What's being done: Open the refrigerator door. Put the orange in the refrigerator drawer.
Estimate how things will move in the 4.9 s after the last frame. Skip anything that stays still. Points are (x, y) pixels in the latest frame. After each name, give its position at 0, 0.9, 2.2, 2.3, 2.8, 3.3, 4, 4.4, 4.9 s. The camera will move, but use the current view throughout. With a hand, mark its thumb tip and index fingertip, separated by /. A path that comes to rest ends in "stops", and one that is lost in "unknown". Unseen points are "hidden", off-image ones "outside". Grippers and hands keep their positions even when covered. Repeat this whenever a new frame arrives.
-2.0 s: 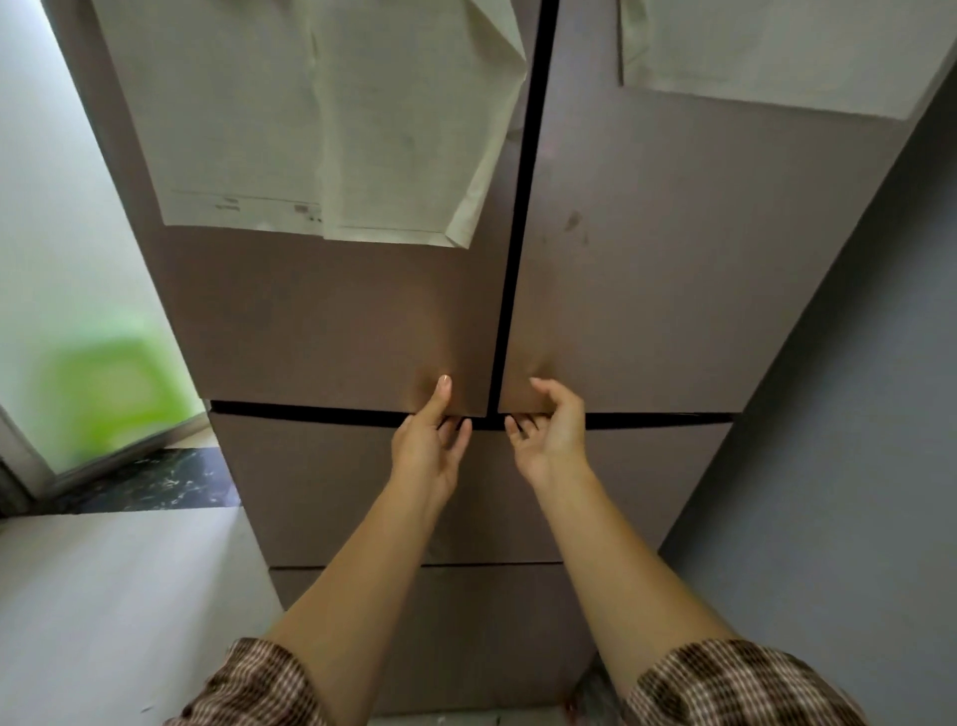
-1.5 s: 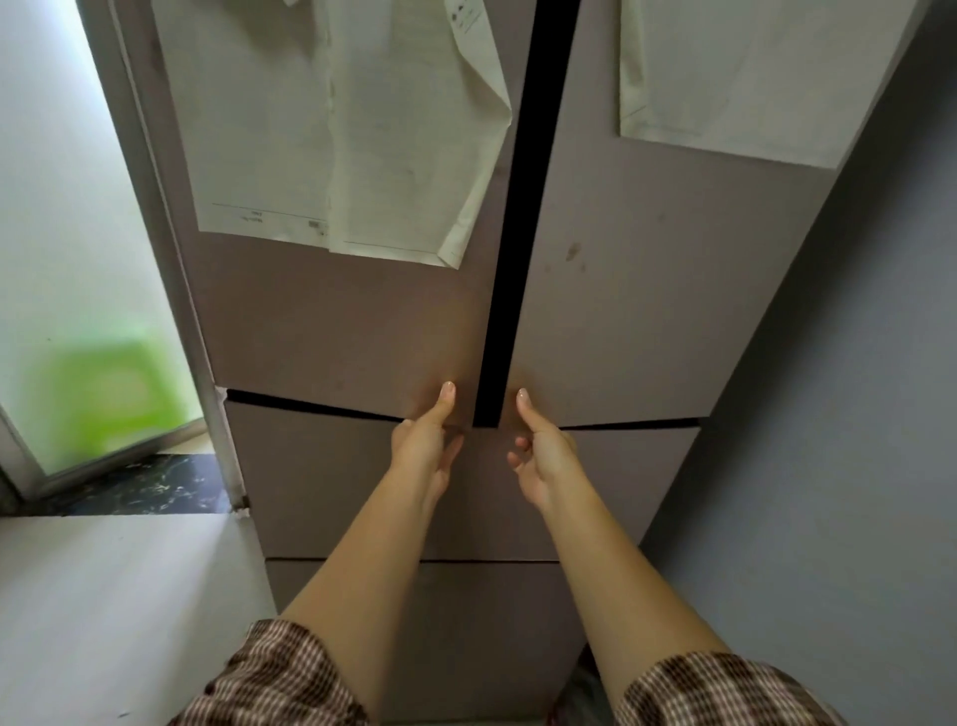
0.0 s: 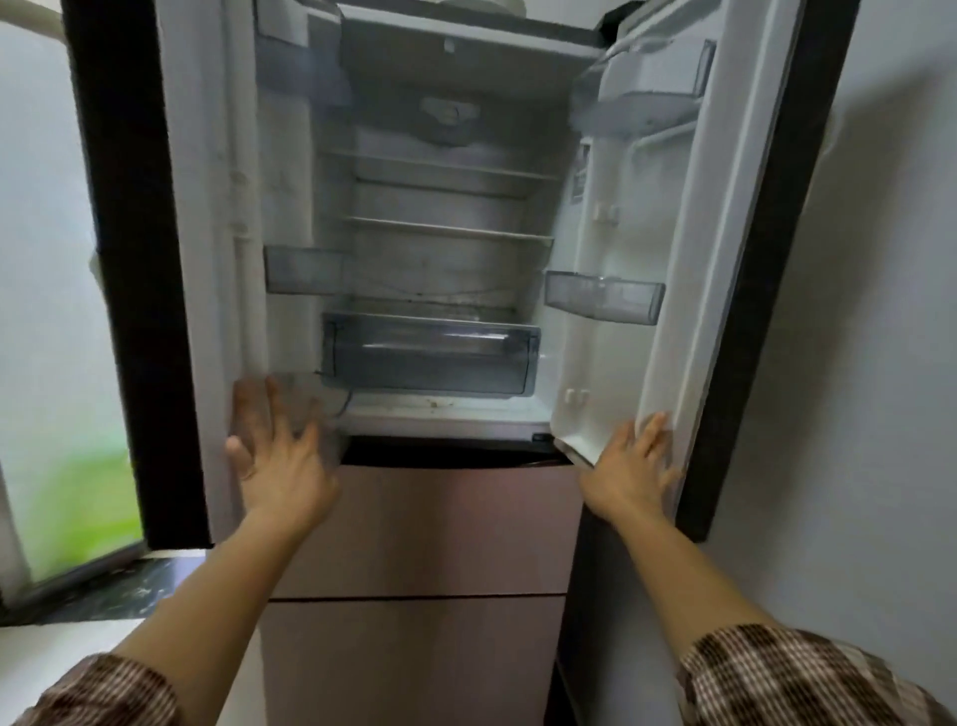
left refrigerator door: (209, 254) (138, 258) stops
left hand: (329, 451)/(312, 387) (276, 459)/(233, 403) unknown
right hand: (583, 463)/(636, 418) (511, 464)/(540, 418) unknown

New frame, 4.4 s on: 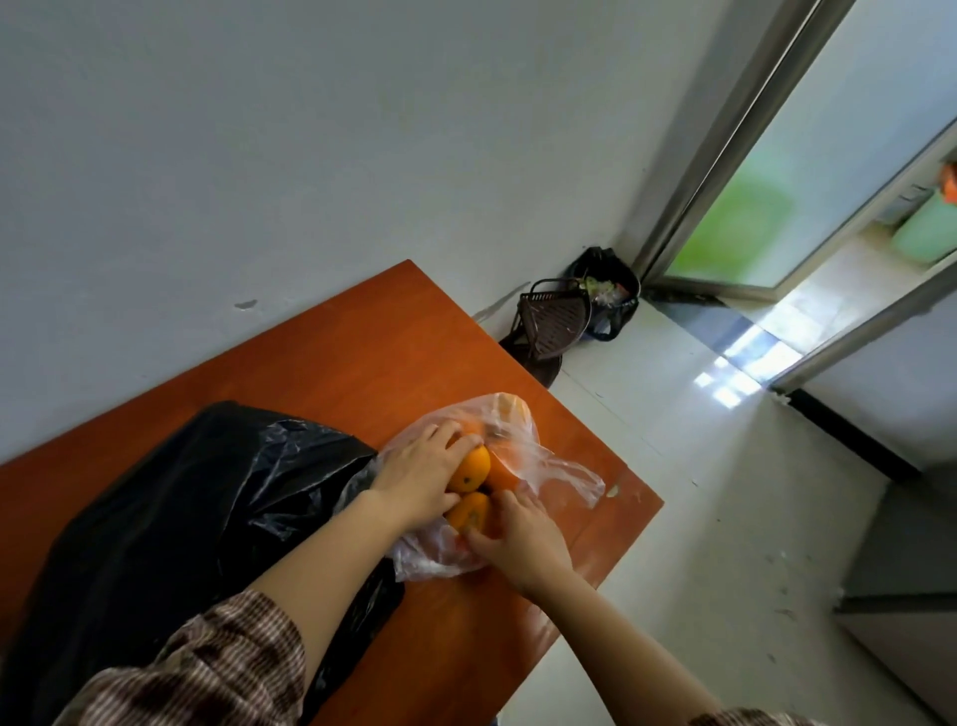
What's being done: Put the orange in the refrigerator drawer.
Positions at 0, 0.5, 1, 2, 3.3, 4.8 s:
small bright orange: (467, 466) (448, 445) (753, 428) hidden outside outside
large orange: (471, 515) (480, 514) (870, 537) hidden hidden outside
left hand: (461, 488)/(482, 433) (471, 463)/(451, 413) (785, 458)/(753, 374) unknown
right hand: (461, 523)/(482, 500) (457, 546)/(497, 481) (795, 557)/(884, 491) unknown

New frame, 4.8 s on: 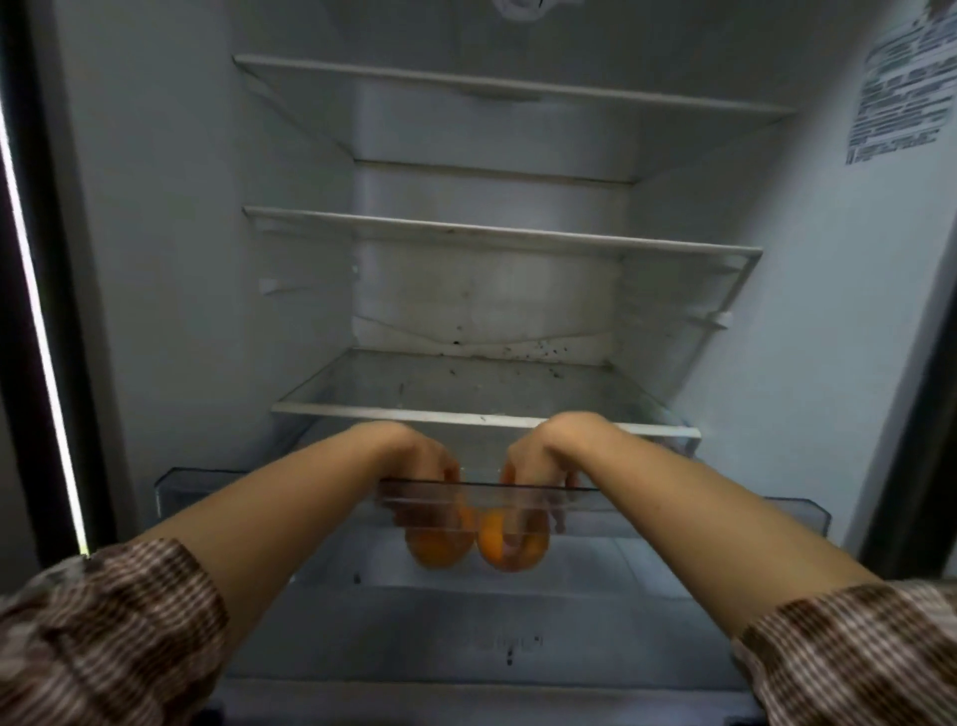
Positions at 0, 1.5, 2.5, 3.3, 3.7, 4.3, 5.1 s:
small bright orange: (440, 534) (417, 547) stops
large orange: (513, 536) (496, 576) stops

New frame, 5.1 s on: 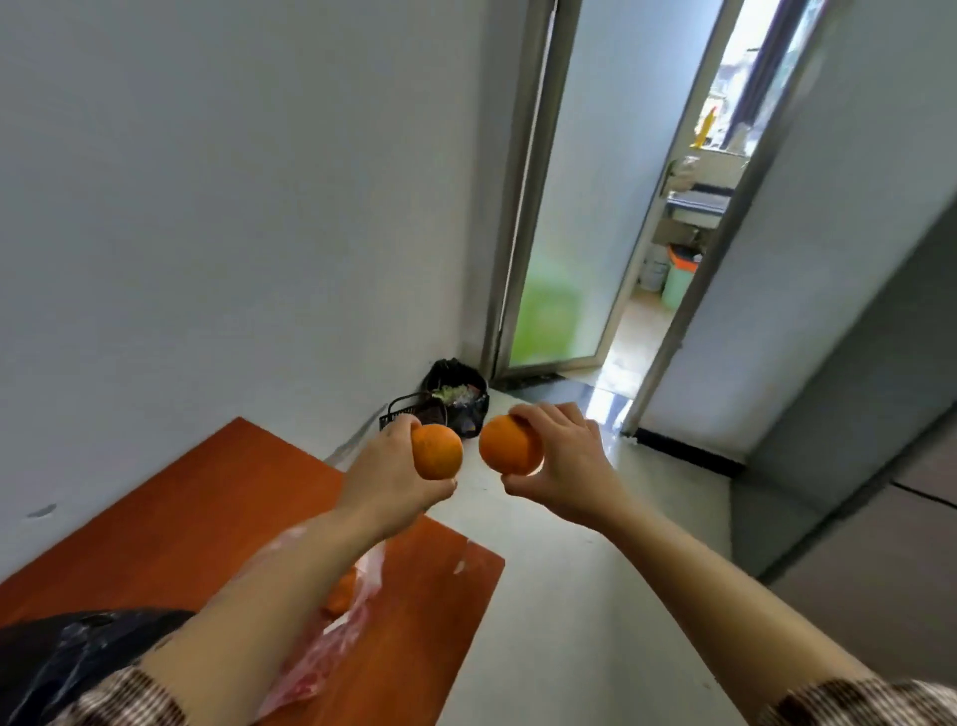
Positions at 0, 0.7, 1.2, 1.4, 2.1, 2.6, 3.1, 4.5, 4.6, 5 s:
round orange: (435, 452) outside outside outside outside outside outside hidden hidden hidden
deep-colored orange: (510, 445) outside outside outside outside outside outside hidden hidden hidden
left hand: (462, 480)/(428, 426) outside outside outside outside outside outside outside/(937, 433) (874, 471)/(825, 443) (561, 510)/(525, 488)
right hand: (497, 476)/(507, 406) outside outside outside outside outside outside outside (927, 446)/(885, 399) (618, 473)/(593, 434)

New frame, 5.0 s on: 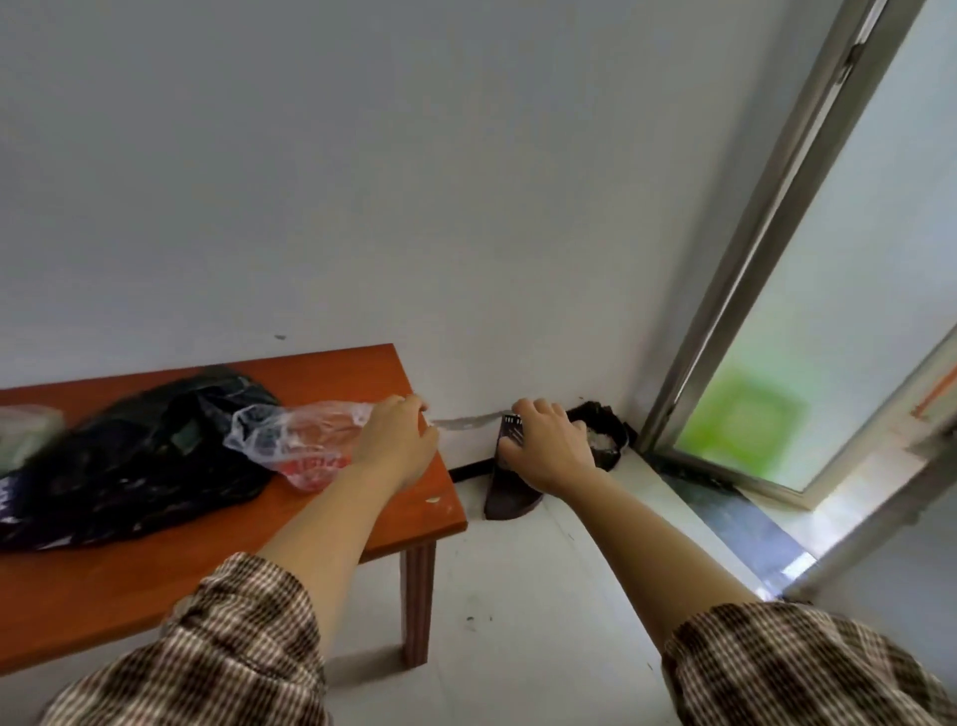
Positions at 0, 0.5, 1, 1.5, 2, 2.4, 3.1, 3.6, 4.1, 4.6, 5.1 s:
translucent pink plastic bag: (311, 442) (311, 442) (307, 433) (332, 439) (342, 445) (332, 442) (332, 442) (332, 442) (332, 442) (332, 442) hidden
orange with a dark scar: hidden (351, 449) (351, 449) (357, 442) (358, 450) (363, 451) (345, 446) (333, 415) (317, 424) (453, 405) outside
small yellowish orange: hidden (382, 423) (382, 423) (382, 423) (382, 423) (378, 422) (374, 428) (366, 400) (388, 392) (526, 435) hidden
left hand: (429, 419)/(426, 401) (322, 403)/(331, 390) (331, 441)/(338, 428) (363, 437)/(364, 425) (360, 455)/(365, 428) (363, 456)/(367, 432) (351, 456)/(339, 430) (346, 425)/(333, 410) (331, 434)/(315, 425) (468, 436)/(456, 385) outside
right hand: (502, 435)/(513, 405) (393, 398)/(406, 387) (352, 419)/(353, 408) (383, 415)/(401, 428) (400, 432)/(401, 430) (370, 419)/(386, 420) (364, 434)/(382, 412) (347, 404)/(371, 407) (375, 385)/(385, 397) (496, 438)/(529, 423) unknown

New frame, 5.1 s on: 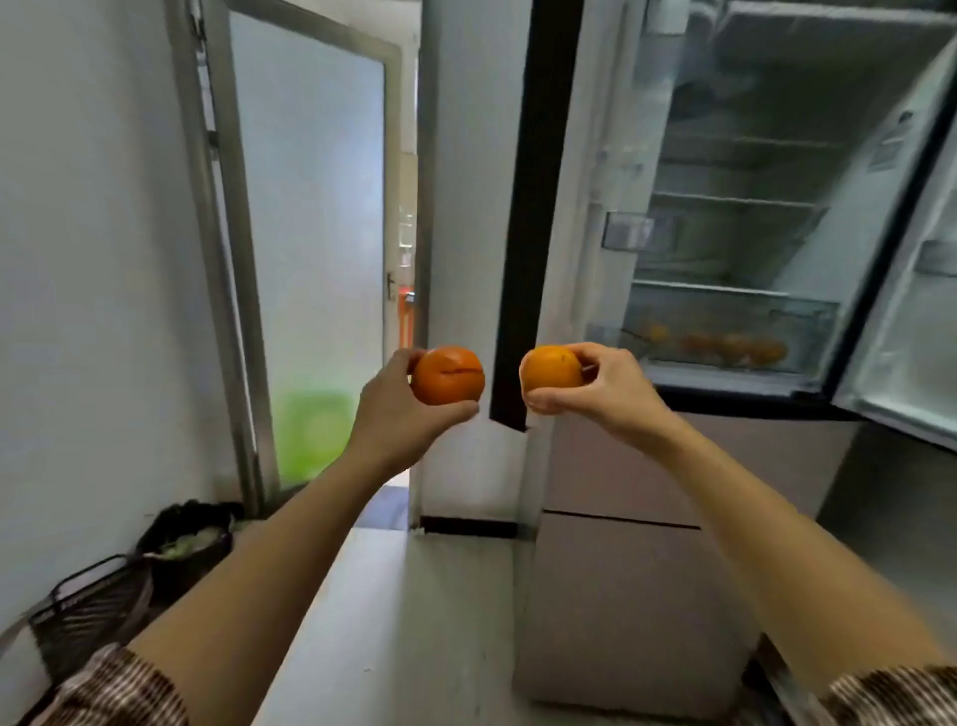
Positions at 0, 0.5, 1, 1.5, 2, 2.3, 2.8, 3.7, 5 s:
clear refrigerator drawer: (725, 332) (725, 332) (725, 332) (725, 332) (725, 332) (725, 332) (725, 332) (715, 316) (795, 321)
orange with a dark scar: (447, 377) (718, 265) (726, 251) (670, 270) (650, 304) (651, 321) stops
small yellowish orange: (550, 376) (772, 266) (759, 251) (692, 285) (667, 319) (666, 327) (668, 323) (668, 323) hidden
left hand: (478, 404)/(434, 347) (729, 292)/(708, 234) (740, 263)/(710, 237) (689, 268)/(661, 265) (652, 301)/(649, 304) (651, 309)/(646, 313) (654, 269)/(644, 281) (690, 297)/(675, 287) (691, 383)/(664, 364)
right hand: (525, 402)/(542, 357) (754, 289)/(771, 241) (754, 268)/(762, 227) (694, 290)/(697, 281) (674, 318)/(668, 320) (675, 313)/(665, 319) (689, 276)/(688, 282) (720, 307)/(724, 285) (703, 373)/(683, 356)

